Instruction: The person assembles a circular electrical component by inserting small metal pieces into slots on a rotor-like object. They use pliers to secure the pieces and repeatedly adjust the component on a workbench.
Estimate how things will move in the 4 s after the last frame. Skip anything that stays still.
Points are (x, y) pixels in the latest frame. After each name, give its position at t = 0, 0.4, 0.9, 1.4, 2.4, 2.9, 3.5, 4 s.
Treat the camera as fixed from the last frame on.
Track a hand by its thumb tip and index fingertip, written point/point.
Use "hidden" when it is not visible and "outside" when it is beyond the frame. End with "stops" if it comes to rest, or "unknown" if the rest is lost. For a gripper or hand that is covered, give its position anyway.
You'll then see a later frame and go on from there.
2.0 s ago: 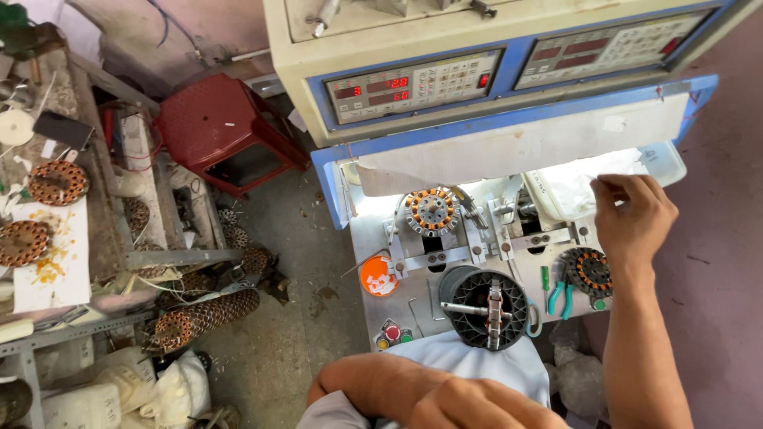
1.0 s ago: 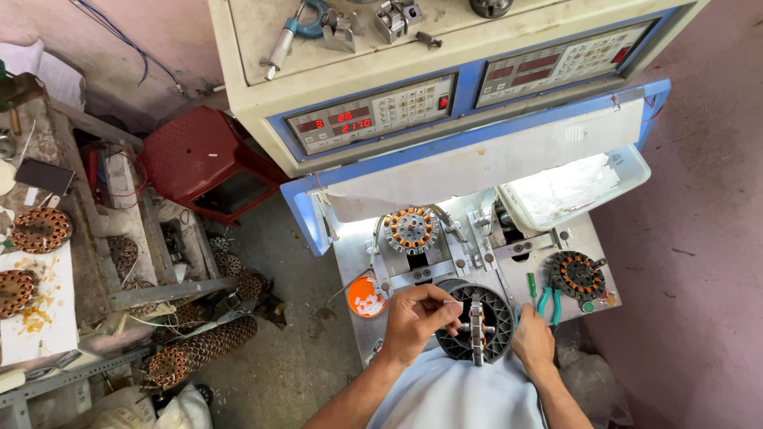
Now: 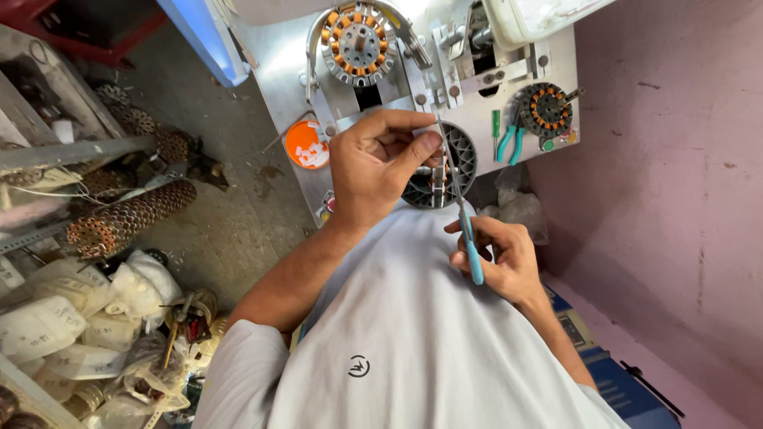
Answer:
blue-handled scissors: (464, 217) (459, 215) (462, 210) (478, 140) (467, 128) stops
copper-wound stator with shaft: (439, 176) (439, 176) (439, 176) (439, 176) (439, 176) (439, 176) (439, 176) (444, 162)
small white insulation piece: (428, 130) (430, 130) (427, 132) (446, 163) (448, 177) (460, 183) (456, 174) (458, 150)
left hand: (432, 134)/(429, 118) (429, 134)/(427, 123) (425, 134)/(424, 124) (441, 169)/(448, 154) (438, 171)/(444, 159) (450, 181)/(448, 172) (442, 180)/(449, 171) (456, 201)/(454, 123)
right hand: (451, 257)/(452, 230) (448, 255)/(451, 230) (457, 255)/(460, 231) (483, 166)/(486, 157) (445, 181)/(449, 181) (467, 184)/(469, 181) (457, 177)/(463, 161) (462, 151)/(466, 142)

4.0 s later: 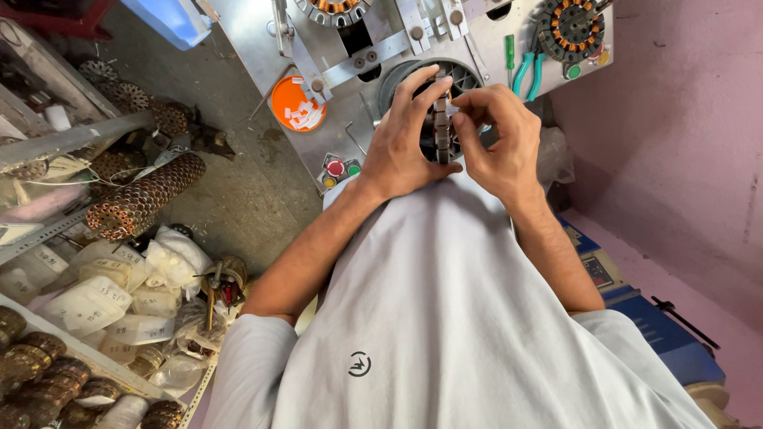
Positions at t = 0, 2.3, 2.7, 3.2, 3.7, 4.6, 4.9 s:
blue-handled scissors: (482, 69) (482, 69) (482, 69) (485, 85) (485, 91) (474, 187) (467, 184)
copper-wound stator with shaft: (442, 122) (418, 131) stops
small white insulation piece: hidden hidden (457, 133) (434, 128) (399, 125) (439, 96) (427, 90)
left hand: (457, 169)/(446, 78) (464, 344)/(507, 300) (443, 139)/(462, 120) (429, 132)/(432, 121) (401, 127)/(402, 117) (438, 104)/(433, 85) (428, 94)/(423, 81)

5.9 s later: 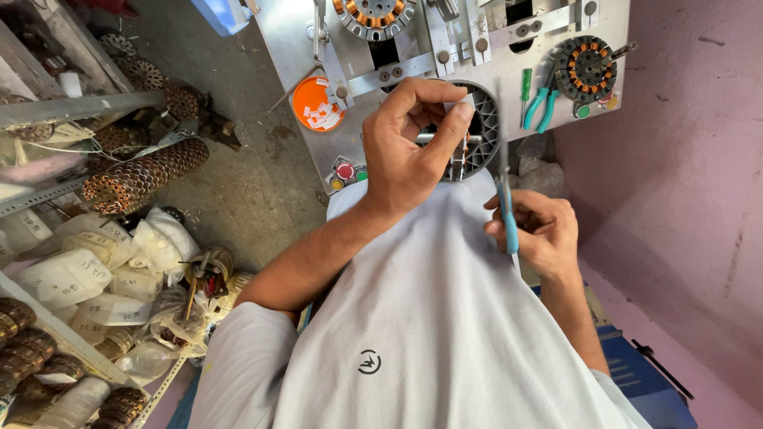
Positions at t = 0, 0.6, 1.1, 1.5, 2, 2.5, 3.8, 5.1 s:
blue-handled scissors: (505, 194) (508, 105) stops
copper-wound stator with shaft: (460, 148) (460, 148) (460, 148) (460, 148) (472, 127) (477, 129) (459, 134) (477, 158)
small white insulation piece: (460, 104) (483, 151) (488, 160) (480, 163) (494, 120) (482, 126) (464, 143) hidden
left hand: (465, 107)/(460, 100) (474, 155)/(480, 139) (479, 163)/(480, 149) (472, 168)/(472, 162) (478, 183)/(470, 71) (480, 182)/(482, 94) (450, 141)/(452, 132) (446, 165)/(446, 139)
right hand: (486, 222)/(493, 202) (512, 128)/(517, 119) (491, 161)/(497, 156) (481, 161)/(488, 154) (499, 127)/(508, 113) (489, 129)/(492, 120) (472, 141)/(476, 135) outside

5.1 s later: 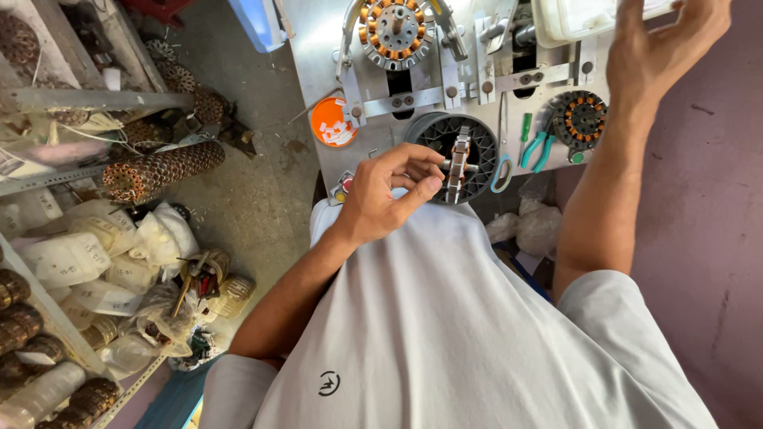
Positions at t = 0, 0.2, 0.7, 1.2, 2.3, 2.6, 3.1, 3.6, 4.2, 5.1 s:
blue-handled scissors: (502, 150) (502, 150) (502, 150) (502, 150) (513, 229) (468, 228) (464, 227) (526, 173) (512, 158) (512, 158)
small white insulation piece: hidden (538, 130) (482, 180) (450, 173) (446, 141) (446, 142) (442, 144) (446, 155) (472, 191) (479, 161)
small white insulation piece: hidden hidden (489, 187) (593, 65) hidden hidden hidden hidden hidden hidden
left hand: (438, 178)/(441, 155) (477, 171)/(483, 138) (487, 182)/(484, 175) (448, 177)/(451, 167) (451, 147)/(449, 132) (451, 145)/(449, 129) (446, 149)/(445, 133) (450, 165)/(447, 142) (467, 188)/(464, 182) (469, 206)/(468, 128)
right hand: (630, 5)/outside (550, 123)/(563, 115) (499, 186)/(507, 179) (595, 80)/(598, 86) (487, 270)/(493, 237) (450, 264)/(456, 239) (453, 264)/(460, 241) (513, 187)/(529, 181) (486, 192)/(489, 185) (484, 168)/(490, 153)

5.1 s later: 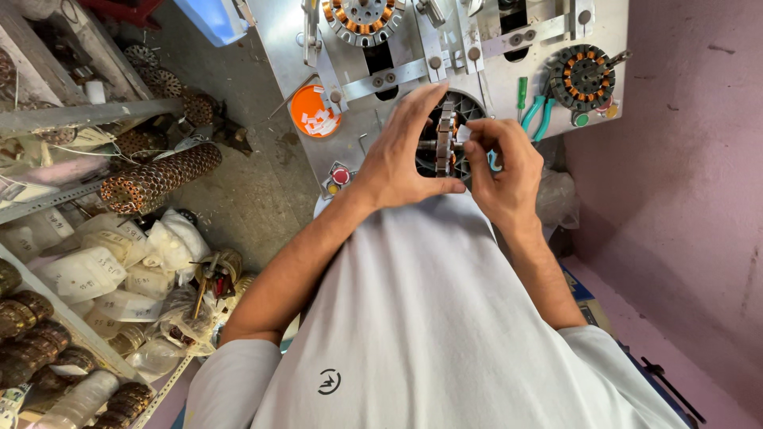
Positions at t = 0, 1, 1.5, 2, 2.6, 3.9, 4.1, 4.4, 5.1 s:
blue-handled scissors: (488, 110) (488, 110) (488, 110) (488, 110) (488, 110) (548, 199) (467, 213) (455, 211) (522, 131)
copper-wound stator with shaft: (445, 141) (446, 142) (447, 150) (437, 163) stops
small white insulation piece: (463, 133) (453, 146) hidden hidden hidden hidden hidden hidden hidden
small white insulation piece: hidden hidden hidden hidden (476, 207) (419, 133) (415, 127) (407, 125) (421, 146)
left hand: (457, 184)/(446, 98) (436, 158)/(433, 139) (438, 157)/(438, 148) (472, 293)/(457, 275) (471, 248)/(458, 235) (424, 140)/(423, 122) (420, 134)/(417, 115) (412, 130)/(410, 111) (424, 153)/(422, 136)
right hand: (469, 140)/(473, 123) (461, 149)/(463, 143) (520, 84)/(525, 81) outside (477, 201)/(495, 203) (518, 236)/(516, 210) (459, 254)/(464, 225) (446, 252)/(450, 226) (511, 155)/(527, 144)

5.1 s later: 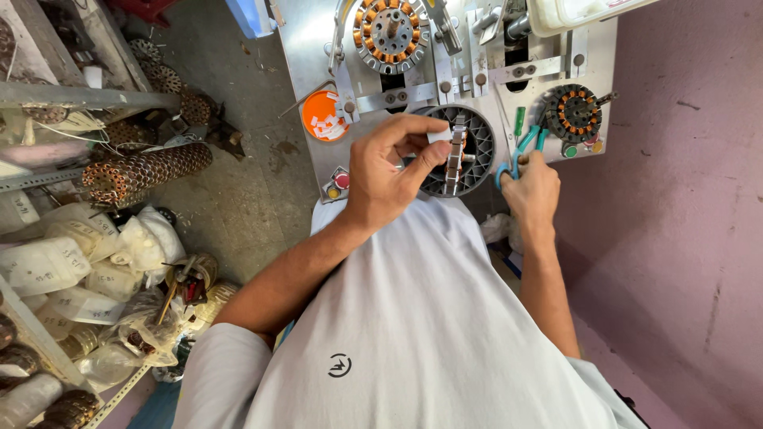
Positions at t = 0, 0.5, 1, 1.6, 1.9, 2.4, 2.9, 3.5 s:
blue-handled scissors: (515, 149) (499, 117) stops
copper-wound stator with shaft: (455, 157) (455, 157) (455, 157) (455, 157) (460, 155) (466, 157) (467, 142) (460, 152)
small white insulation piece: (440, 136) (501, 140) (465, 157) (483, 145) (484, 153) (469, 154) (468, 150) (464, 155)
left hand: (443, 142)/(441, 128) (444, 151)/(443, 147) (457, 166)/(454, 158) (466, 187)/(465, 110) (466, 202)/(474, 120) (468, 205)/(477, 116) (458, 165)/(455, 144) (449, 154)/(452, 149)
right hand: (503, 171)/(518, 162) (498, 146)/(501, 140) (470, 167)/(476, 160) (484, 150)/(492, 135) (491, 155)/(493, 144) (475, 157)/(478, 147) (472, 153)/(476, 142) (473, 156)/(477, 151)

